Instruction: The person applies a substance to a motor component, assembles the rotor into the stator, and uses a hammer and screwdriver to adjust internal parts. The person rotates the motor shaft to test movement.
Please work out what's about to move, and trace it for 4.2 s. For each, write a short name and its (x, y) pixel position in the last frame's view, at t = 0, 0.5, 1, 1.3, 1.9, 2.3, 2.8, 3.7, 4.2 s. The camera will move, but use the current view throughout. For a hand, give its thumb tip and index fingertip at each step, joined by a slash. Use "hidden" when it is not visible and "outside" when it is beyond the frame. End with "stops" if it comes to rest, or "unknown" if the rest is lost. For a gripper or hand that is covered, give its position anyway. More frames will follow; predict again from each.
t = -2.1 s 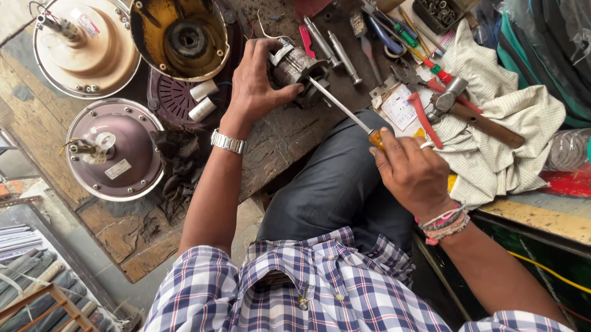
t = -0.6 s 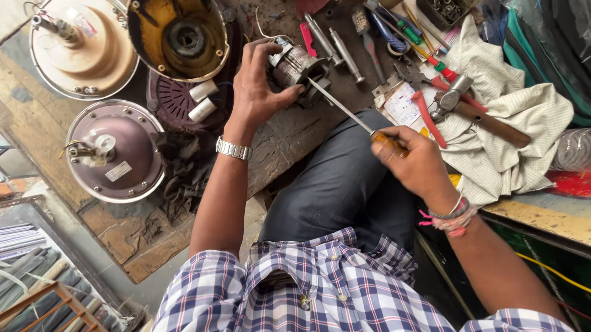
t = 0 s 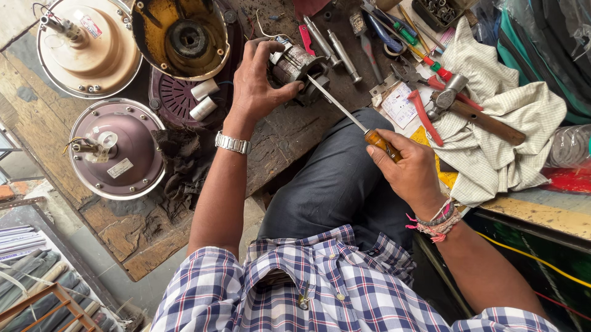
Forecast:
left hand: (298, 87)/(281, 50) (300, 88)/(281, 47) (301, 89)/(281, 46) (299, 86)/(279, 45) (297, 86)/(278, 45) (295, 85)/(274, 44) (295, 86)/(274, 42) (298, 89)/(273, 25) (299, 90)/(272, 26)
right hand: (370, 149)/(378, 131) (372, 151)/(381, 132) (372, 151)/(381, 131) (372, 147)/(382, 126) (377, 139)/(372, 140) (372, 142)/(385, 122) (378, 137)/(369, 139) (373, 149)/(381, 126) (374, 149)/(381, 127)

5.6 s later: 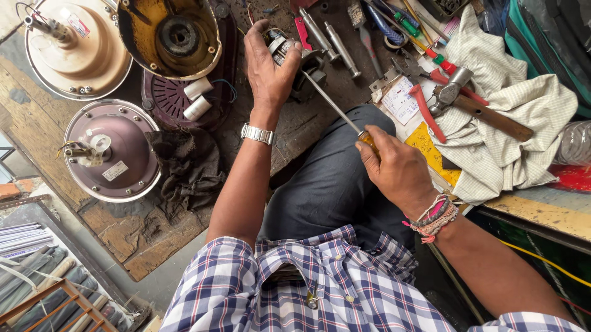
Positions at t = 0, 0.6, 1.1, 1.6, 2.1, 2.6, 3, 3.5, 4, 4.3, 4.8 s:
long screwdriver with amber handle: (348, 121) (348, 117) (352, 117) (352, 115) (350, 117) (366, 96) (399, 67) (384, 71) stops
left hand: (296, 45)/(265, 19) (298, 44)/(254, 10) (302, 43)/(256, 11) (300, 45)/(258, 11) (299, 44)/(258, 13) (299, 42)/(251, 7) stops
right hand: (359, 145)/(369, 126) (363, 143)/(367, 127) (364, 144)/(371, 122) (364, 143)/(372, 120) (363, 140)/(365, 123) (390, 124)/(389, 109) (415, 94)/(415, 75) (301, 74)/(319, 62) (305, 65)/(325, 58) (300, 75)/(325, 59) (307, 69)/(324, 63)

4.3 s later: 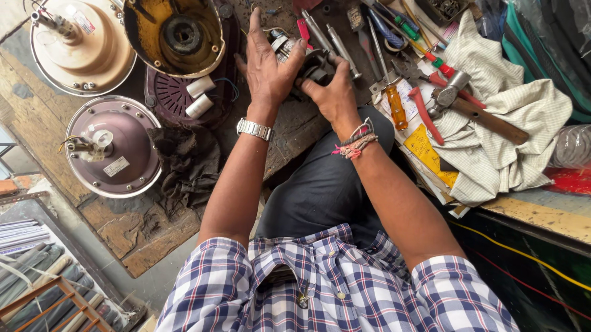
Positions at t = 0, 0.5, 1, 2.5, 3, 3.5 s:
long screwdriver with amber handle: (385, 74) (385, 74) (385, 74) (398, 90) (399, 123) (416, 123)
small electric motor assembly: (297, 60) (298, 63) (296, 62) (307, 68) (291, 75) (303, 72)
left hand: (302, 46)/(254, 10) (303, 47)/(255, 11) (302, 48)/(253, 13) (316, 55)/(283, 9) (302, 65)/(298, 20) (308, 49)/(293, 11)
right hand: (303, 77)/(328, 62) (310, 71)/(327, 66) (307, 76)/(327, 65) (415, 112)/(421, 98) (429, 158)/(433, 145) (439, 163)/(446, 151)

